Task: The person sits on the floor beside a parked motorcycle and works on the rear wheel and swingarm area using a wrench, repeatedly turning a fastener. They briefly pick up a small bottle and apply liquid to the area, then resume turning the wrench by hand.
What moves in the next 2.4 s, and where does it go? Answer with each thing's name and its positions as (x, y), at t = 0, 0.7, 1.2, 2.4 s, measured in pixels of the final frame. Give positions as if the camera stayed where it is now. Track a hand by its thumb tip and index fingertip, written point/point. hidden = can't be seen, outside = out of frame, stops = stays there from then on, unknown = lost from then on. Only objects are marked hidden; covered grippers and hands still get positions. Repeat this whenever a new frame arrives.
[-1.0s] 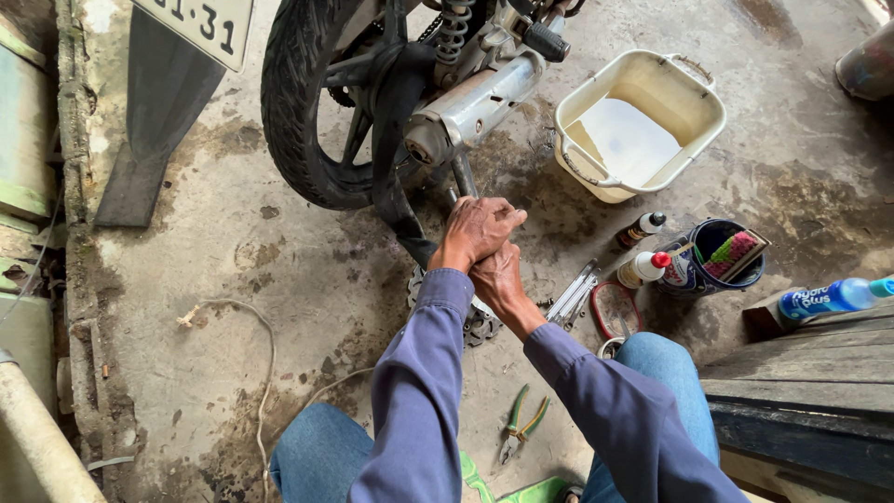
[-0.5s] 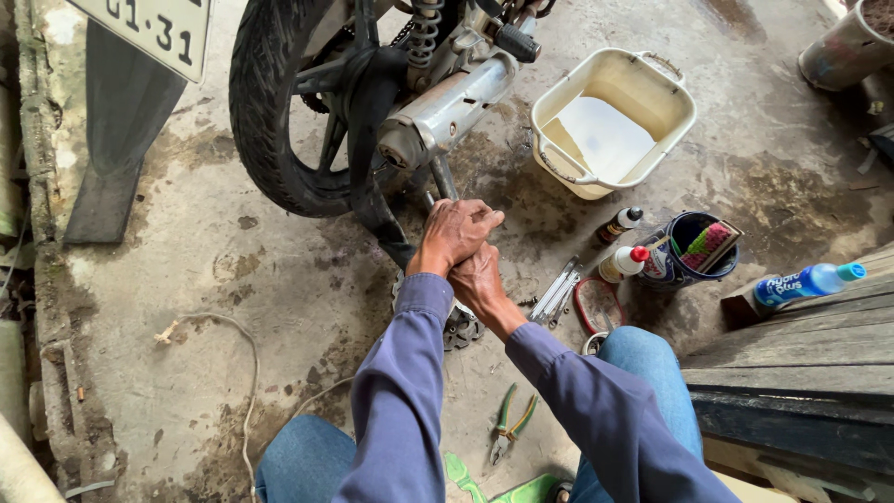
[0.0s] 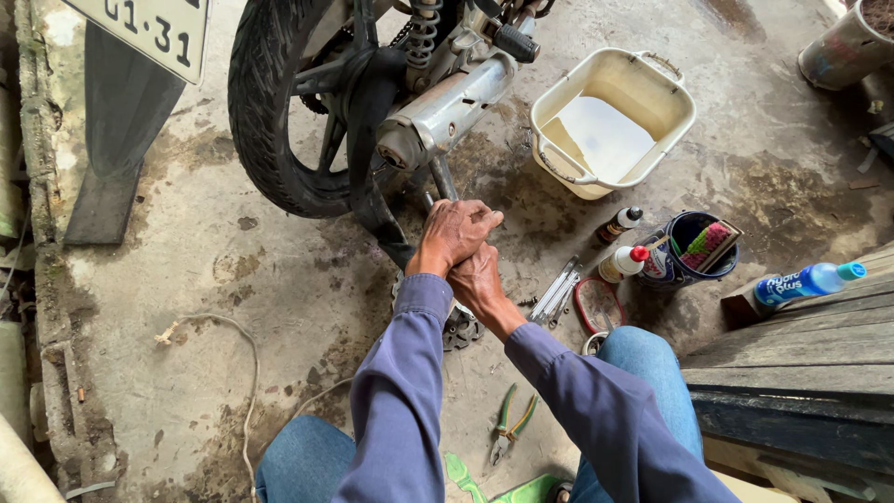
right hand: (432, 254)/(447, 244) (436, 256)/(445, 248) (436, 256)/(443, 245) (610, 275)/(633, 278)

